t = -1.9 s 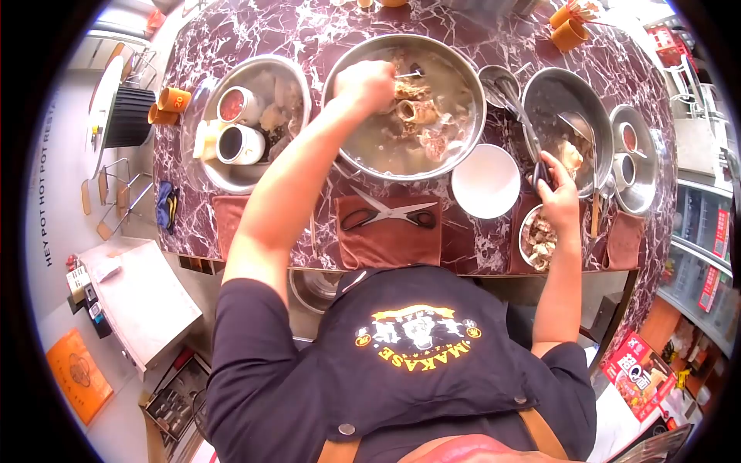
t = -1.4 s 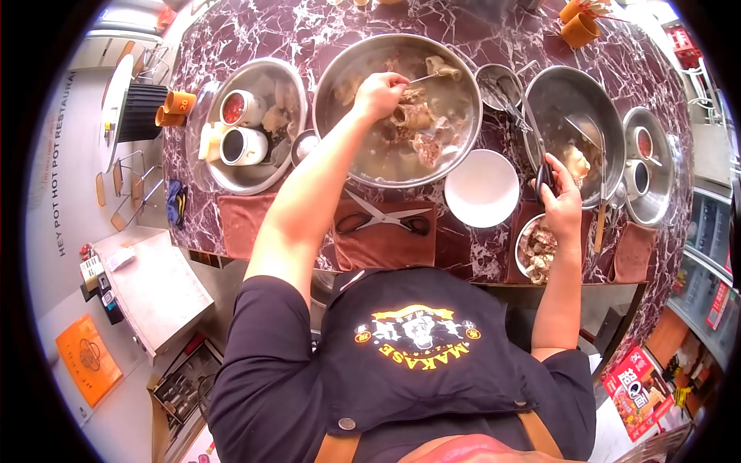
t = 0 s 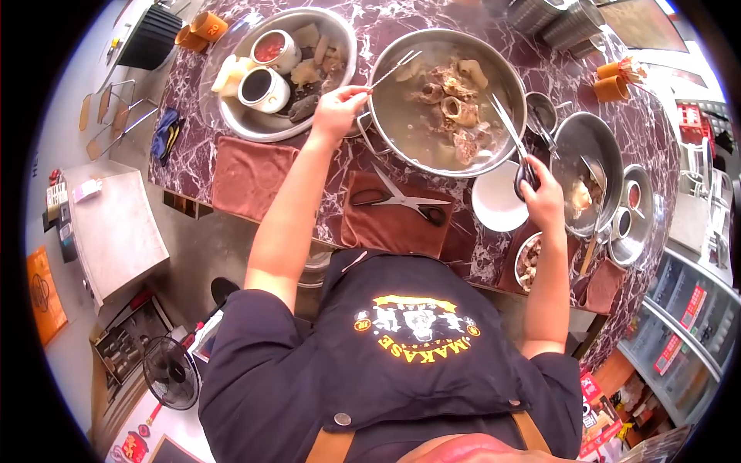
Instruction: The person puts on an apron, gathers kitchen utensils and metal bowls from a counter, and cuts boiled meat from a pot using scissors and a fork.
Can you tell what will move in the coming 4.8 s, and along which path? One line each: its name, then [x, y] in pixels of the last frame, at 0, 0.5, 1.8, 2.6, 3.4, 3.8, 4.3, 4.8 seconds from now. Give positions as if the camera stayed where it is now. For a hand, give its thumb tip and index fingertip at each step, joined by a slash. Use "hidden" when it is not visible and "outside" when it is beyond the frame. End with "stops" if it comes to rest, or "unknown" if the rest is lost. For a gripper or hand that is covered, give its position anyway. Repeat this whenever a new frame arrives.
metal fork: [394, 69] [339, 105] [414, 57] [296, 81] [438, 146] [487, 198] [496, 106] [505, 106]
black-handled scissors: [515, 139] [495, 96] [472, 77] [496, 128] [520, 215] [518, 239] [535, 247] [541, 226]
small pale meat piece: hidden hidden hidden [327, 55] [476, 138] [498, 195] stops
left hand: [364, 96]/[369, 91] [330, 123]/[333, 116] [407, 62]/[408, 61] [290, 96]/[292, 92] [410, 159]/[417, 153] [460, 203]/[463, 198] [488, 110]/[485, 107] [475, 116]/[479, 112]
right hand: [525, 181]/[531, 155] [507, 125]/[507, 103] [481, 101]/[484, 83] [502, 178]/[506, 149] [521, 259]/[531, 230] [516, 274]/[523, 256] [527, 284]/[537, 264] [534, 263]/[544, 241]

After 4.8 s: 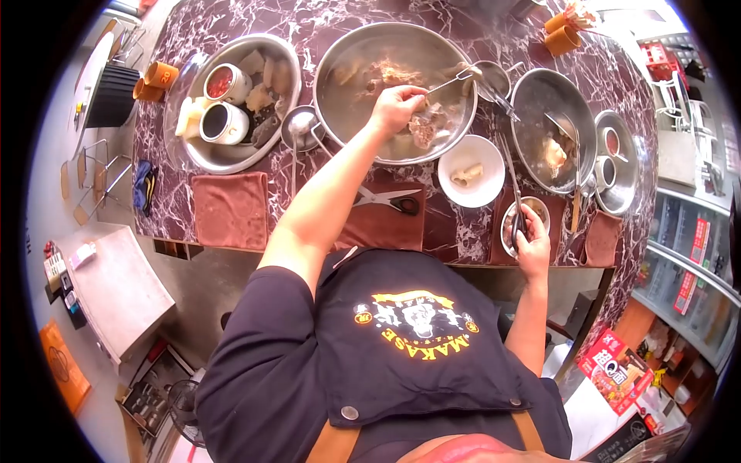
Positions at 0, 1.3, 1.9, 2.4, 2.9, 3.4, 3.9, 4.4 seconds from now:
metal fork: [449, 81] [304, 25] hidden hidden [228, 38] [265, 59] [365, 98] [327, 120]
black-handled scissors: [514, 191] [424, 69] [426, 101] [450, 124] [466, 137] [472, 148] [455, 138] [424, 160]
long brown meat strip: [469, 73] [344, 13] [259, 23] [215, 35] [241, 33] [268, 72] [268, 72] hidden
round marrow bone: [407, 97] [407, 97] [407, 97] [407, 97] [407, 97] [407, 97] [407, 97] [366, 123]
left hand: [421, 99]/[425, 94] [270, 74]/[278, 60] [161, 19]/[171, 4] [126, 20]/[134, 10] [217, 64]/[218, 60] [253, 73]/[254, 70] [337, 108]/[338, 104] [307, 133]/[307, 130]
right hand: [515, 231]/[521, 206] [441, 107]/[443, 84] [437, 141]/[443, 116] [457, 164]/[461, 139] [467, 173]/[474, 149] [472, 179]/[480, 155] [468, 168]/[472, 147] [449, 191]/[444, 166]

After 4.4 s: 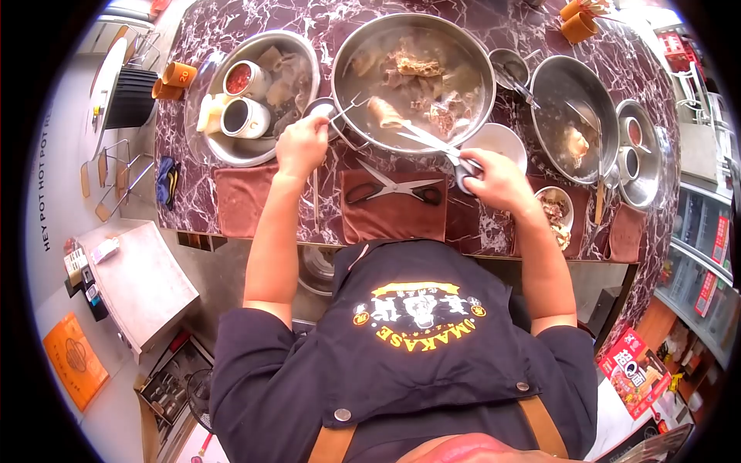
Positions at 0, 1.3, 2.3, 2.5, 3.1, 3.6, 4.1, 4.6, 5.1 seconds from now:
metal fork: [345, 110] [259, 145] [276, 143] [268, 141] [334, 136] [336, 138] [327, 144] [377, 123] [387, 113]
black-handled scissors: [443, 148] [462, 84] [365, 75] [465, 98] [480, 95] [474, 128] [445, 122] [452, 130] [485, 142]
flat brown meat slab: hidden [388, 56] [272, 125] [272, 125] hidden hidden hidden hidden hidden
pale yellowish meat chunk: hidden hidden hidden hidden [420, 127] [420, 127] [398, 116] [405, 112] [418, 100]
left hand: [325, 124]/[326, 121] [248, 165]/[250, 162] [256, 158]/[258, 154] [253, 159]/[254, 156] [314, 163]/[315, 156] [315, 162]/[316, 155] [308, 173]/[309, 167] [360, 135]/[359, 130] [375, 130]/[377, 122]
right hand: [469, 179]/[464, 154] [499, 123]/[479, 92] [408, 94]/[388, 74] [495, 126]/[486, 103] [493, 108]/[494, 100] [490, 136]/[494, 126] [468, 135]/[464, 122] [474, 149]/[467, 136] [500, 171]/[503, 148]

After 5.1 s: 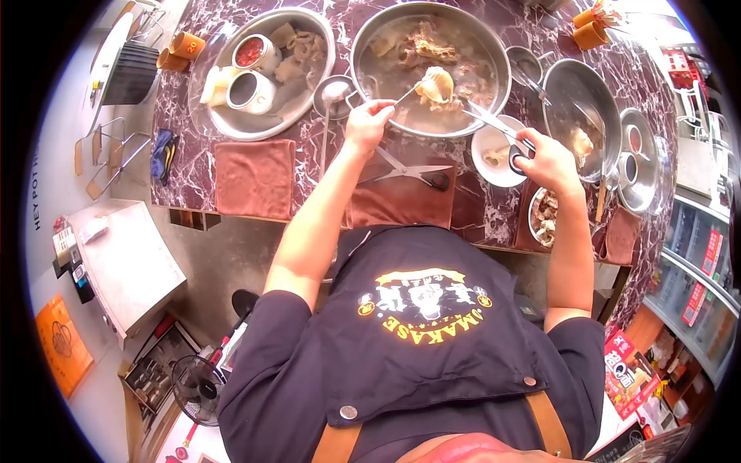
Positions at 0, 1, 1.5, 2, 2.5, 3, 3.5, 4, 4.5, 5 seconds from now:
metal fork: [406, 94] [268, 99] [258, 108] [257, 117] [269, 113] [270, 117] [289, 151] [371, 103] [412, 68] [436, 70]
black-handled scissors: [502, 130] [474, 117] [343, 81] [289, 82] [295, 92] [462, 124] [448, 92] [448, 107] [481, 80] [478, 114]
pale yellowish meat chunk: [435, 86] [282, 84] [278, 82] [286, 87] stops
left hand: [393, 109]/[395, 102] [266, 107]/[267, 105] [251, 123]/[252, 120] [249, 128]/[254, 125] [257, 124]/[263, 119] [259, 133]/[258, 132] [285, 179]/[285, 173] [350, 112]/[350, 109] [397, 74]/[399, 74] [422, 71]/[424, 72]
right hand: [516, 158]/[519, 137] [494, 159]/[492, 132] [377, 103]/[366, 79] [304, 74]/[302, 74] [318, 96]/[320, 93] [480, 163]/[482, 141] [462, 115]/[463, 98] [469, 137]/[461, 114] [506, 104]/[502, 86] [487, 136]/[492, 121]

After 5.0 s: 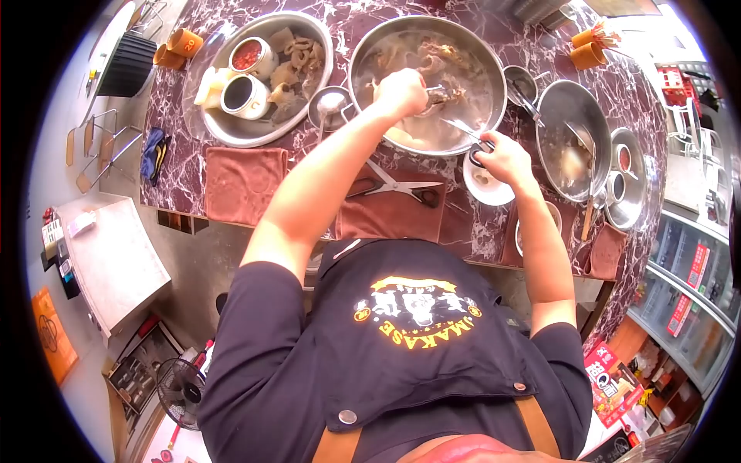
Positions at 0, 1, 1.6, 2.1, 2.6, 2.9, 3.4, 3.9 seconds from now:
metal fork: [434, 88] [430, 57] [314, 24] [264, 42] [225, 62] [281, 96] [338, 99] [383, 101]
black-handled scissors: [472, 134] [473, 137] [468, 137] [468, 138] [465, 138] [463, 139] [474, 140] [462, 95]
long dark meat strip: [446, 93] [437, 47] [353, 29] [314, 24] [254, 48] [287, 89] stops
dark ragged meat piece: hidden hidden hidden hidden hidden hidden [435, 97] [420, 69]
left hand: [420, 89]/[421, 90] [408, 78]/[414, 77] [285, 63]/[301, 54] [213, 41]/[226, 29] [211, 99]/[221, 88] [272, 112]/[274, 112] [310, 125]/[311, 118] [360, 119]/[360, 118]
right hand: [480, 157]/[486, 141] [488, 162]/[491, 147] [484, 163]/[484, 147] [484, 163]/[485, 147] [484, 164]/[484, 147] [483, 166]/[483, 150] [490, 171]/[494, 149] [481, 101]/[475, 101]

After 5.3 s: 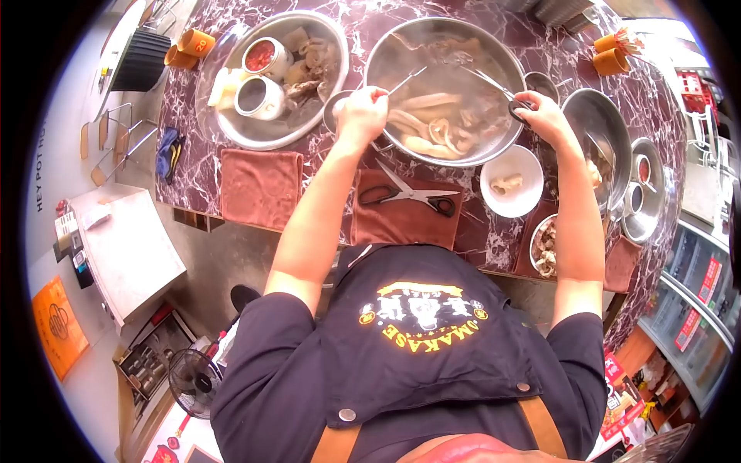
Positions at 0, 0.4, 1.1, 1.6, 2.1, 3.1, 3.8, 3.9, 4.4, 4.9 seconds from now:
metal fork: [405, 81] [422, 60] [415, 55] [423, 56] [417, 45] [401, 34] [377, 78] [378, 77] [383, 69] [389, 61]
black-handled scissors: [502, 91] [514, 87] [492, 62] [489, 62] [491, 66] [472, 66] [445, 90] [456, 88] [478, 73] [477, 79]
dark ragged meat piece: [449, 51] [449, 51] [430, 35] [424, 35] [427, 27] [420, 37] [390, 60] [402, 56] [406, 46] [408, 39]
left hand: [385, 97]/[383, 94] [416, 74]/[420, 74] [396, 71]/[403, 69] [402, 76]/[408, 75] [393, 67]/[400, 66] [369, 65]/[380, 62] [362, 87]/[362, 86] [359, 92]/[364, 92] [360, 90]/[367, 87] [367, 84]/[376, 81]
right hand: [517, 111]/[517, 102] [531, 121]/[534, 97] [522, 89]/[509, 61] [517, 88]/[505, 57] [523, 93]/[511, 70] [500, 89]/[483, 70] [471, 116]/[460, 96] [485, 119]/[472, 96] [503, 102]/[494, 73] [501, 110]/[494, 82]

